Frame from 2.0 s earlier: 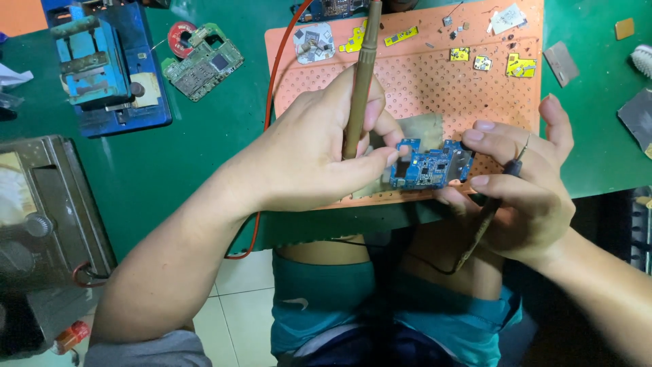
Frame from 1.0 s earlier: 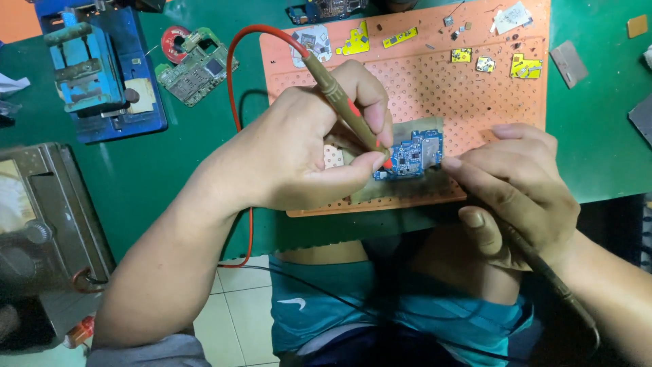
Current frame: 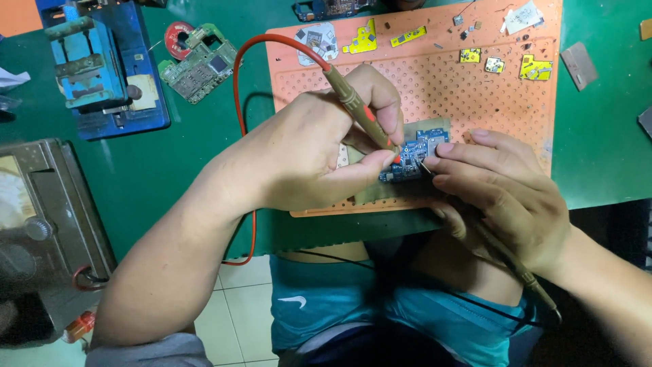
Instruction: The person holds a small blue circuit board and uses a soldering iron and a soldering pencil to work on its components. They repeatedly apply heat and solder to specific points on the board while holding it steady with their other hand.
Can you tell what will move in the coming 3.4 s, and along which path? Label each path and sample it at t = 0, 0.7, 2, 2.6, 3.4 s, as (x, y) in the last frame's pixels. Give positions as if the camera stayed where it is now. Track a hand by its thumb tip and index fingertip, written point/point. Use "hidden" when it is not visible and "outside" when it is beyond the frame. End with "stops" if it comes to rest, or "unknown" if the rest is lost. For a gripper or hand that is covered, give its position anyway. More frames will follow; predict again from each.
small blue circuit board: (414, 157) (413, 158) (415, 154) (411, 157) (436, 139)
test probe with red lead: (360, 110) (363, 114) (377, 123) (375, 121) (381, 126)
test probe with black lead: (493, 241) (490, 241) (507, 235) (497, 231) (463, 186)
left hand: (388, 155)/(390, 135) (384, 162)/(389, 138) (380, 166)/(380, 162) (377, 174)/(360, 167) (371, 176)/(364, 172)
right hand: (435, 207)/(440, 180) (433, 205)/(437, 184) (447, 205)/(436, 173) (442, 198)/(427, 168) (461, 197)/(440, 162)

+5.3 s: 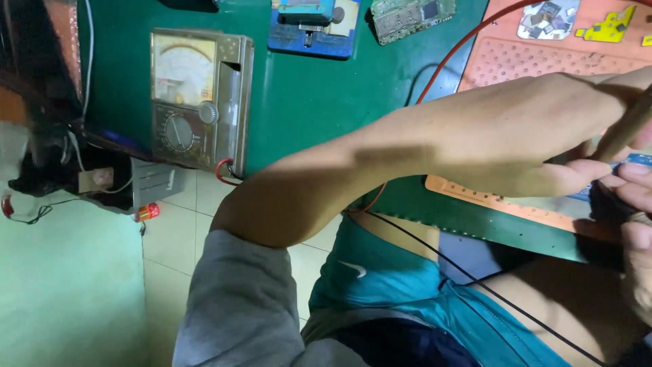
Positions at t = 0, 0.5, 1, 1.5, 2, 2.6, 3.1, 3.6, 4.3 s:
small blue circuit board: (632, 161) (617, 169) (616, 168) (609, 171) (607, 174) (616, 171) (616, 173) (607, 172) (610, 174)
test probe with red lead: (627, 125) (631, 107) (632, 108) (637, 110) (638, 112) (631, 110) (632, 113) (627, 116) (639, 114)
test probe with black lead: (636, 217) outside outside outside outside outside outside (629, 226) (643, 232)
left hand: (597, 168)/(570, 169) (591, 167)/(618, 152) (601, 167)/(595, 161) (601, 172)/(565, 163) (608, 178)/(565, 162) (602, 169)/(615, 158) (604, 175)/(598, 164) (592, 173)/(565, 168) (601, 176)/(576, 164)
right hand: (640, 228)/(614, 185) outside/(636, 198) (645, 234)/(627, 199) (637, 240)/(614, 204) (641, 238)/(614, 202) (646, 237)/(623, 206) (645, 235)/(626, 204) (634, 236)/(601, 195) (651, 239)/(624, 208)

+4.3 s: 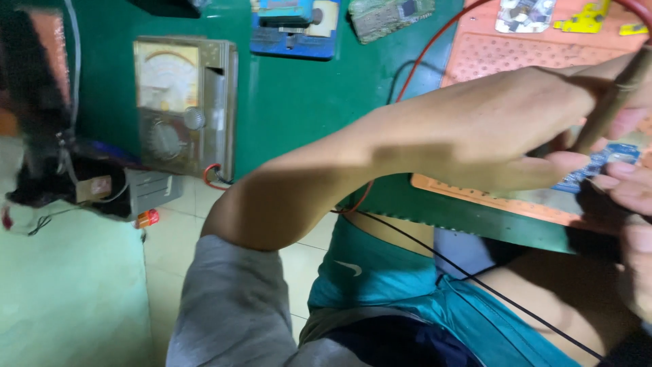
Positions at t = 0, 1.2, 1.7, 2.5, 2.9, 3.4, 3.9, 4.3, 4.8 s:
small blue circuit board: (597, 163) (598, 164) (594, 164) (601, 162) (600, 162) (595, 167) (592, 165) (582, 163) (596, 162)
test probe with red lead: (613, 102) (610, 102) (601, 108) (602, 101) (603, 101) (608, 107) (606, 104) (592, 103) (593, 98)
test probe with black lead: (632, 219) outside (617, 215) outside outside (616, 218) (615, 216) outside outside
left hand: (579, 166)/(556, 155) (583, 162)/(568, 155) (565, 164)/(548, 157) (587, 159)/(579, 154) (593, 161)/(576, 154) (573, 171)/(546, 163) (571, 166)/(544, 156) (577, 163)/(548, 151) (579, 157)/(594, 144)
right hand: (639, 226)/(613, 196) (631, 223)/(612, 196) (628, 228)/(599, 189) (640, 226)/(615, 196) (639, 225)/(615, 197) (623, 231)/(596, 191) (626, 228)/(600, 198) (633, 227)/(606, 187) (643, 229)/(618, 198)

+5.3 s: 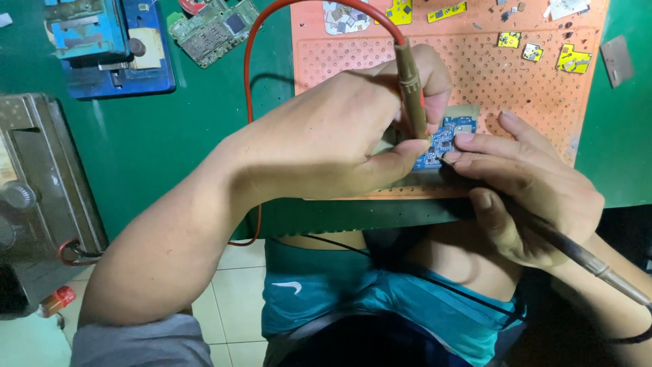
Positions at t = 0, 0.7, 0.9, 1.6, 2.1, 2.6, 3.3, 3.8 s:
test probe with black lead: (547, 232) (492, 189) (482, 181) (545, 233) (545, 233) (480, 183) (545, 237) (545, 234)
left hand: (417, 150)/(418, 138) (407, 165)/(390, 154) (411, 162)/(394, 156) (421, 152)/(420, 144) (417, 153)/(404, 152) (406, 163)/(396, 159) (420, 153)/(408, 148) (425, 157)/(417, 146)

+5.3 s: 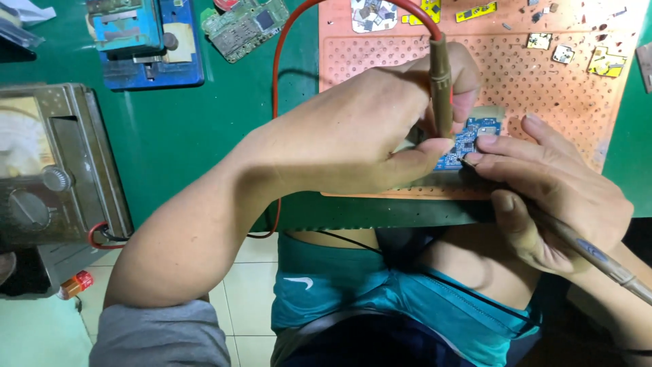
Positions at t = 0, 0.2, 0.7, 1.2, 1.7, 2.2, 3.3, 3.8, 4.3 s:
test probe with red lead: (441, 89) (441, 89) (441, 89) (431, 89) (424, 84) (428, 83) (440, 85) (431, 113) (442, 93)
test probe with black lead: (568, 236) (567, 237) (568, 239) (576, 245) (583, 244) (584, 244) (587, 236) (558, 222) (535, 211)
left hand: (442, 150)/(438, 144) (434, 148)/(446, 134) (444, 148)/(442, 138) (450, 145)/(454, 116) (458, 139)/(456, 116) (453, 139)/(456, 110) (451, 144)/(441, 134) (431, 153)/(422, 144) (442, 151)/(420, 139)
right hand: (504, 195)/(485, 168) (503, 192)/(484, 168) (500, 194)/(485, 171) (501, 195)/(485, 168) (507, 198)/(488, 169) (509, 198)/(491, 167) (519, 184)/(499, 162) unknown

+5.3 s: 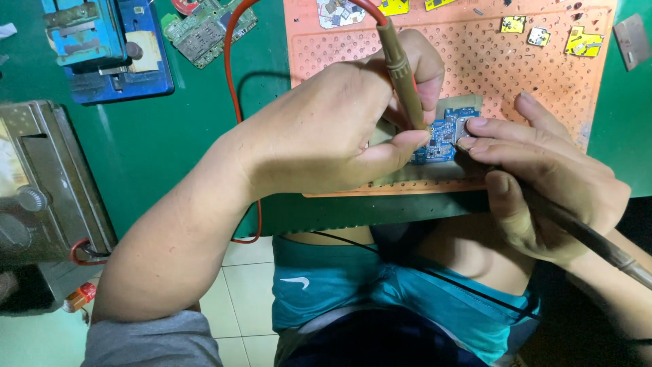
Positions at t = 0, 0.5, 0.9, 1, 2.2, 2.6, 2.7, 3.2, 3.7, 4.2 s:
test probe with black lead: (565, 220) (567, 220) (555, 212) (554, 211) (491, 152) (490, 152) (490, 152) (488, 155) (549, 219) (551, 222)
left hand: (419, 134)/(423, 111) (421, 137)/(422, 119) (422, 134)/(420, 118) (421, 135)/(420, 119) (414, 150)/(389, 137) (412, 151)/(392, 140) (412, 151)/(394, 140) (413, 149)/(395, 138) (420, 144)/(402, 135) (420, 137)/(420, 118)
right hand: (494, 174)/(477, 159) (499, 174)/(481, 154) (487, 167)/(476, 132) stops

